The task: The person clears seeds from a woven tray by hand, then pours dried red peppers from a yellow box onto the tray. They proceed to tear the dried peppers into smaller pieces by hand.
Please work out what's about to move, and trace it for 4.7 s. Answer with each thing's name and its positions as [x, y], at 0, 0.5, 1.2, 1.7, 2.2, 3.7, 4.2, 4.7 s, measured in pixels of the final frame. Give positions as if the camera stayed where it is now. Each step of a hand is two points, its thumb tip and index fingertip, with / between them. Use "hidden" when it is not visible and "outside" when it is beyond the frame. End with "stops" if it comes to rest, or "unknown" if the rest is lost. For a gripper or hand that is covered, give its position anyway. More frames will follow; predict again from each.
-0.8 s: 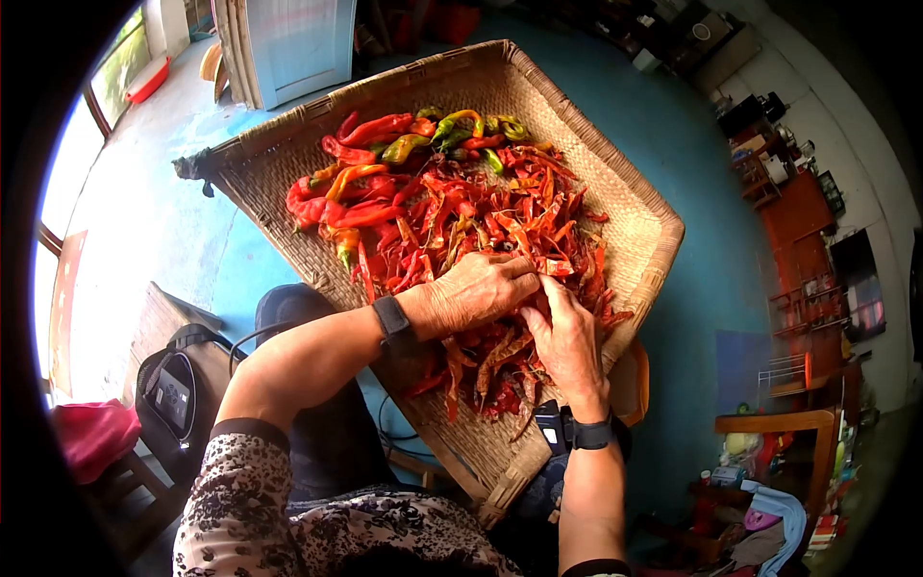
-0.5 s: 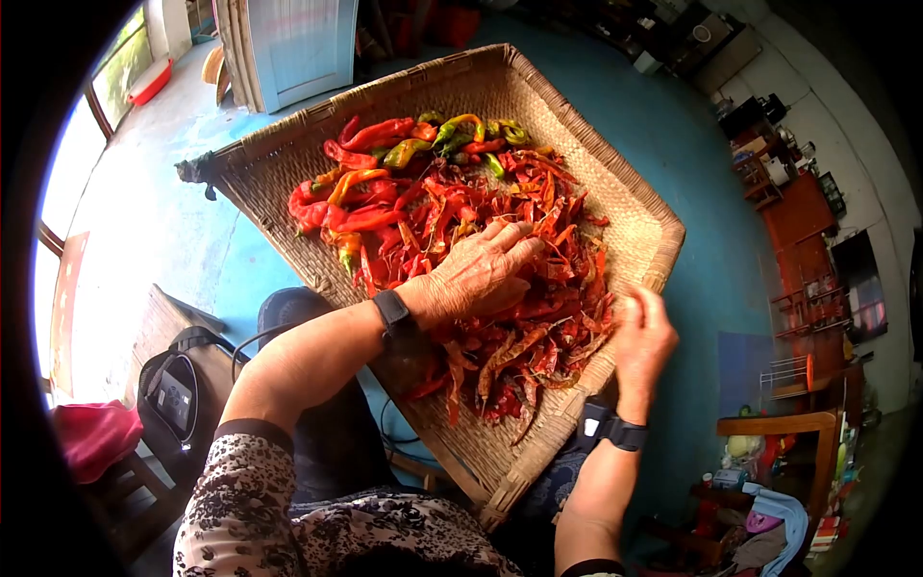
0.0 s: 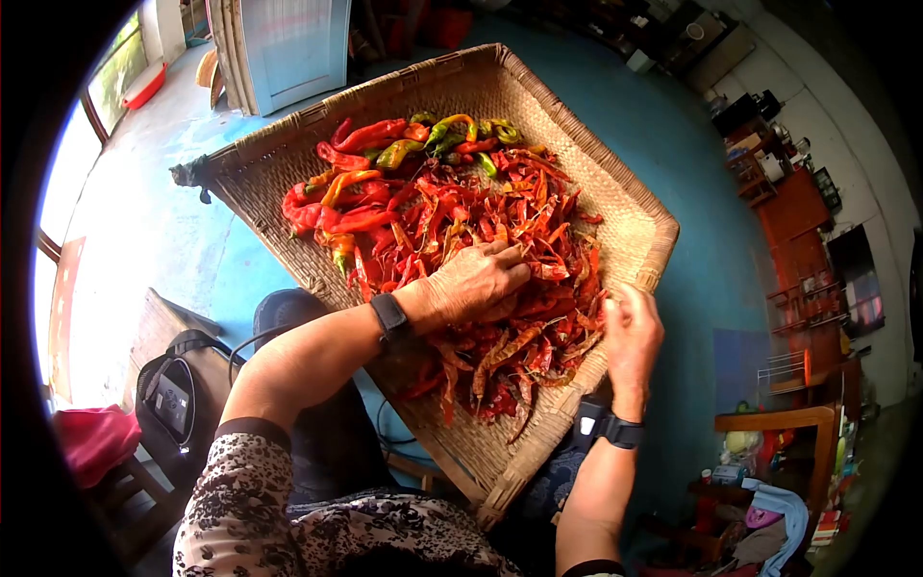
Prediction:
long dried red pepper: hidden hidden hidden [545, 299] [676, 318] hidden hidden hidden
thin dried orange pepper: hidden hidden hidden hidden hidden [543, 312] [662, 317] hidden
left hand: [510, 291]/[515, 276] [530, 296]/[551, 257] [506, 307]/[517, 294] [530, 310]/[544, 285] [516, 342]/[531, 319] [522, 323]/[535, 306] [506, 401]/[546, 367] [513, 330]/[521, 322]
right hand: [609, 302]/[618, 282] [576, 288]/[578, 275] [576, 305]/[582, 283] [557, 297]/[555, 281] [679, 345]/[679, 349] [529, 319]/[532, 296] [663, 329]/[670, 324] [615, 321]/[631, 303]

